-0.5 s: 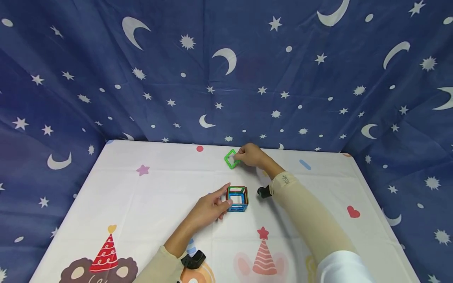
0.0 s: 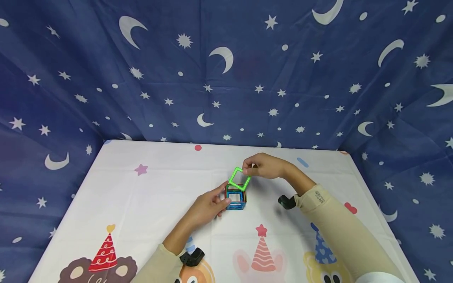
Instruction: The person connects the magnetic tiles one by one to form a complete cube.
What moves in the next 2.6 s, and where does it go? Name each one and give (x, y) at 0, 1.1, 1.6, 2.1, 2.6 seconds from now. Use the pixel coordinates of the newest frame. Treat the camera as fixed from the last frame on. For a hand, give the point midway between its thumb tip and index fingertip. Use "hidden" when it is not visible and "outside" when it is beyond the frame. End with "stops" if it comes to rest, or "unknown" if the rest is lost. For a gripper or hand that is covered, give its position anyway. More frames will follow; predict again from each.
green square magnetic tile: (240, 178) (236, 193) stops
right hand: (244, 175) (236, 186) (240, 196) stops

